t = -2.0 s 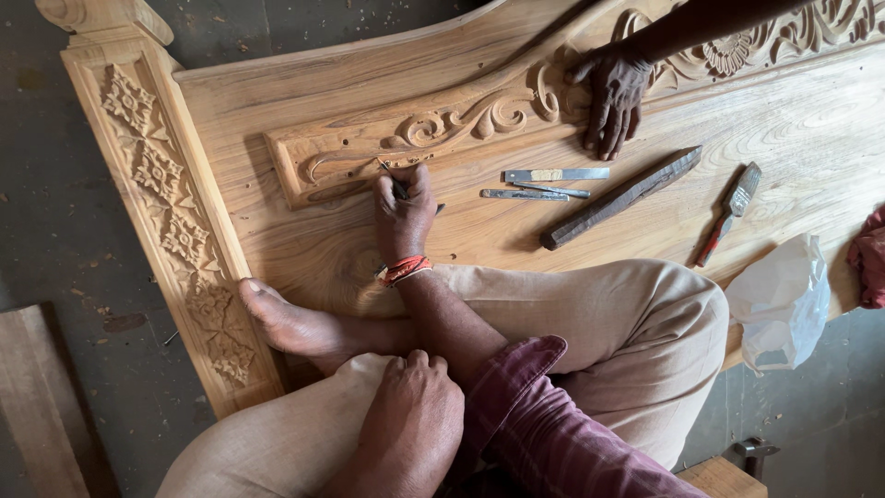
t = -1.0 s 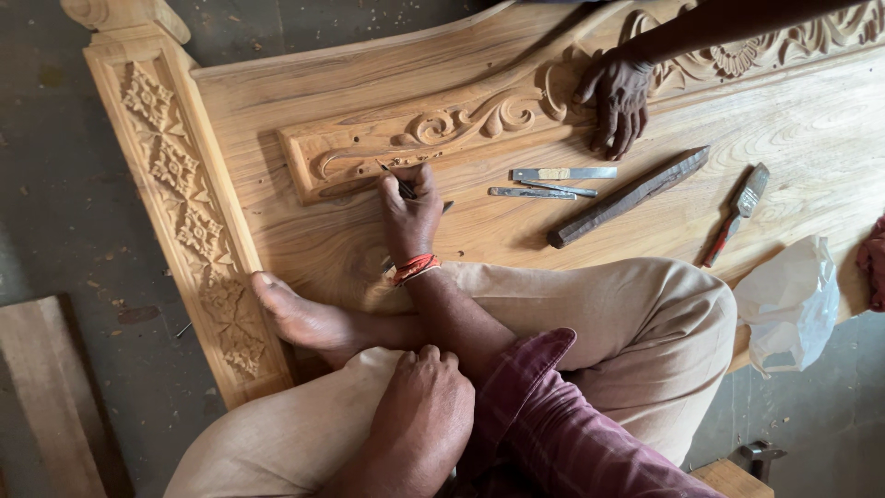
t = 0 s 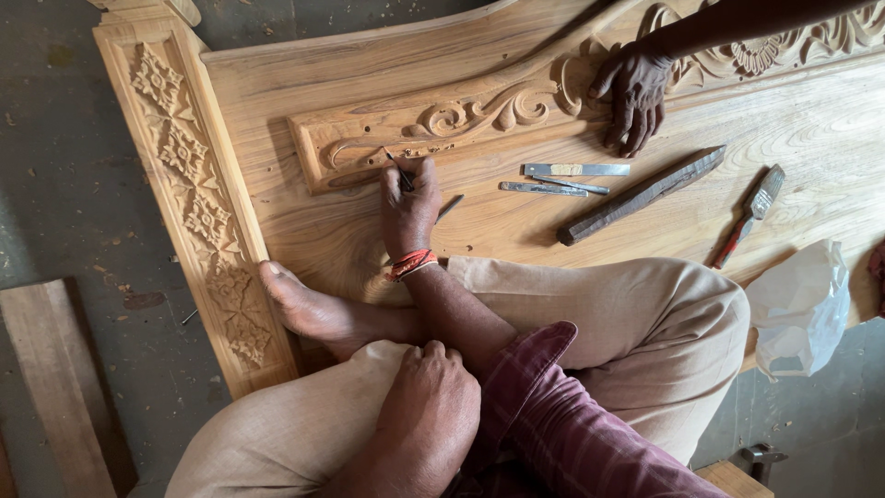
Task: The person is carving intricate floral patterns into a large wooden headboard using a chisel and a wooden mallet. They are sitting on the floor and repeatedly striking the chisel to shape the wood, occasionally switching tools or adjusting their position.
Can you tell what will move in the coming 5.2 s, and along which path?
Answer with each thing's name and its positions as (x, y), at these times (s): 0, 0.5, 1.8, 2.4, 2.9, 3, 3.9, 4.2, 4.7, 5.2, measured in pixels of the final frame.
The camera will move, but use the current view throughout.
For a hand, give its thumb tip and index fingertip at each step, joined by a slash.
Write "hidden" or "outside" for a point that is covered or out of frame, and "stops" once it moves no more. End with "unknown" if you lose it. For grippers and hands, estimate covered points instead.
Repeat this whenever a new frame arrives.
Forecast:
small silver chisel: (400, 170) (395, 178) (391, 175) (388, 171) (373, 179) (374, 181) (380, 180) (389, 174) (378, 182) (417, 174)
right hand: (389, 164)/(397, 167) (383, 170)/(389, 170) (377, 168)/(385, 170) (375, 165)/(383, 168) (360, 176)/(371, 174) (360, 177)/(369, 175) (364, 176)/(373, 173) (376, 173)/(384, 169) (365, 179)/(374, 174) (406, 172)/(413, 171)

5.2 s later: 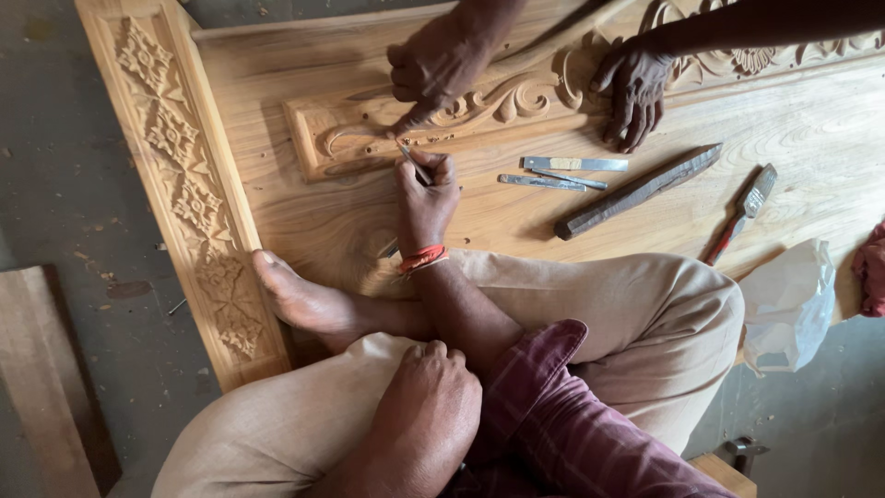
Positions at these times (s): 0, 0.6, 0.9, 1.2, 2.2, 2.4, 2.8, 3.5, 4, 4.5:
small silver chisel: (416, 165) (414, 164) (410, 165) (406, 164) (394, 164) (394, 162) (388, 163) (379, 166) (468, 144) (486, 209)
left hand: (459, 397)/(447, 399) (460, 397)/(449, 399) (461, 394)/(449, 395) (462, 396)/(448, 396) (461, 408)/(450, 400) (463, 404)/(451, 400) (462, 406)/(451, 397) (464, 398)/(450, 396) (424, 382)/(423, 384) (425, 357)/(423, 362)
right hand: (405, 162)/(413, 161) (402, 154)/(408, 156) (398, 153)/(404, 157) (393, 154)/(399, 155) (382, 154)/(390, 152) (383, 154)/(390, 154) (377, 154)/(384, 154) (366, 161)/(374, 160) (463, 158)/(463, 143) (499, 206)/(498, 187)

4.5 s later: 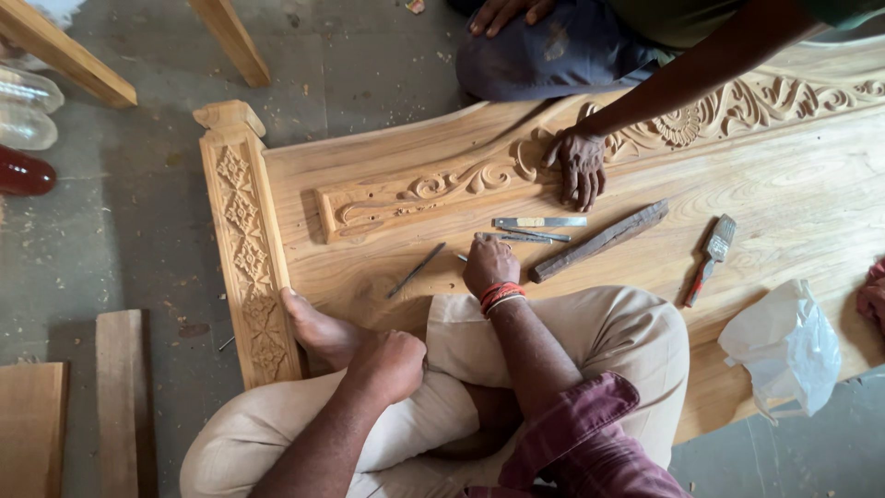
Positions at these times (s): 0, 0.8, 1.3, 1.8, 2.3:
left hand: (410, 361)/(409, 369) (394, 269)/(391, 267) (402, 266)/(400, 266) (397, 267)/(396, 267) (396, 276)/(398, 282)
right hand: (476, 257)/(477, 245) (562, 227)/(584, 223) (556, 234)/(591, 226) (548, 253)/(563, 248) (563, 242)/(561, 255)

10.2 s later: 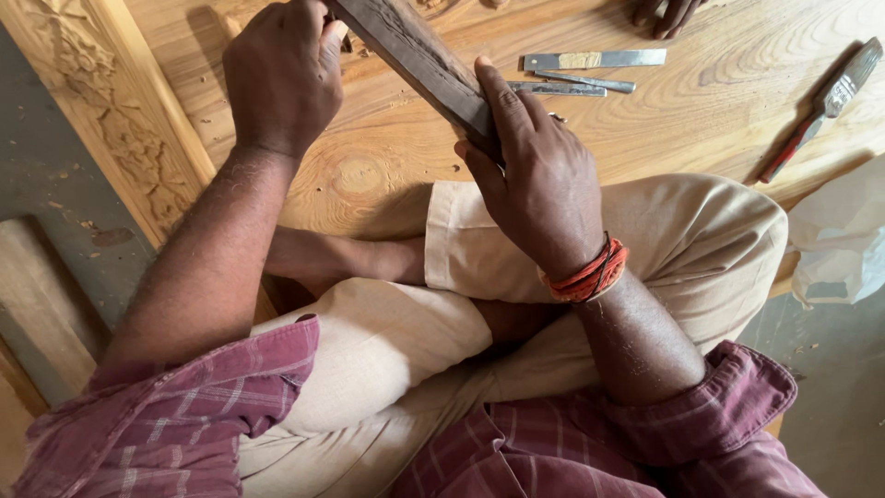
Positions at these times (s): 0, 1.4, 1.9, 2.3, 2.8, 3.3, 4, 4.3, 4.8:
thin dark chisel: hidden (409, 15) (429, 20) (428, 24) (430, 31) (431, 36) (426, 29) (424, 24) (421, 18)
dark wooden mallet stick: (422, 62) (562, 68) (552, 86) (548, 89) (547, 82) (512, 59) (489, 55) (505, 59) (490, 57)
left hand: (336, 28)/(321, 32) (346, 21)/(356, 27) (349, 19)/(360, 22) (343, 18)/(358, 15) (345, 11)/(368, 17) (339, 16)/(343, 25) (347, 20)/(354, 30) (338, 21)/(343, 22) (345, 17)/(349, 22)
right hand: (458, 151)/(491, 60) (507, 179)/(509, 175) (501, 180)/(504, 176) (498, 180)/(503, 162) (495, 179)/(502, 158) (461, 153)/(488, 115) (451, 149)/(476, 113) (460, 143)/(479, 114) (463, 139)/(479, 110)

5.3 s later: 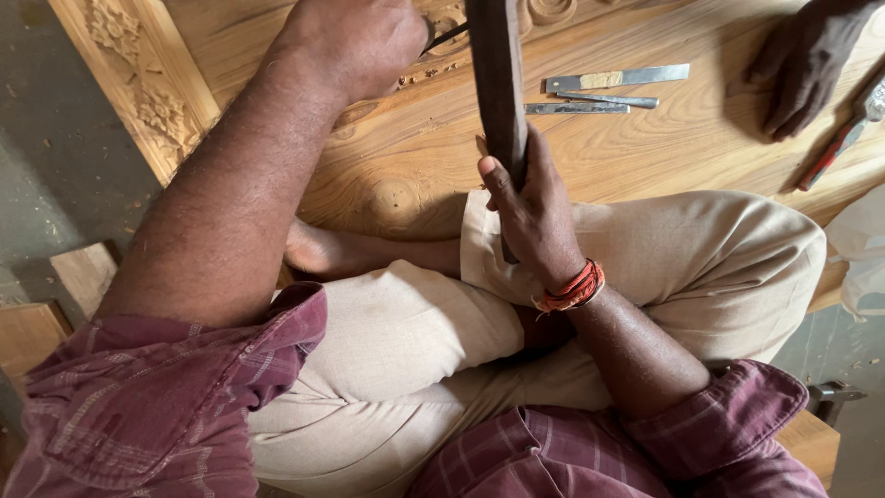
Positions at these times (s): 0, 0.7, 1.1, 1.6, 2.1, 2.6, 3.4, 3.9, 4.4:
thin dark chisel: (444, 37) (435, 26) (414, 27) (396, 23) (377, 36) (367, 39) (389, 28) (404, 21) (424, 41)
dark wooden mallet stick: (498, 76) (508, 77) (517, 77) (498, 78) (470, 80) (448, 81) (407, 86) (547, 123) (541, 105)
left hand: (370, 43)/(370, 48) (371, 43)/(379, 45) (377, 63)/(381, 39) (364, 64)/(353, 39) (358, 52)/(357, 35) (354, 56)/(338, 50) (347, 72)/(341, 77) (365, 25)/(371, 22) (357, 45)/(379, 34)
right hand: (485, 158)/(506, 121) (493, 149)/(515, 109) (492, 151)/(510, 111) (489, 153)/(512, 102) (479, 160)/(510, 93) (471, 173)/(509, 92) (472, 193)/(498, 105) (518, 175)/(515, 181) (505, 176)/(505, 176)

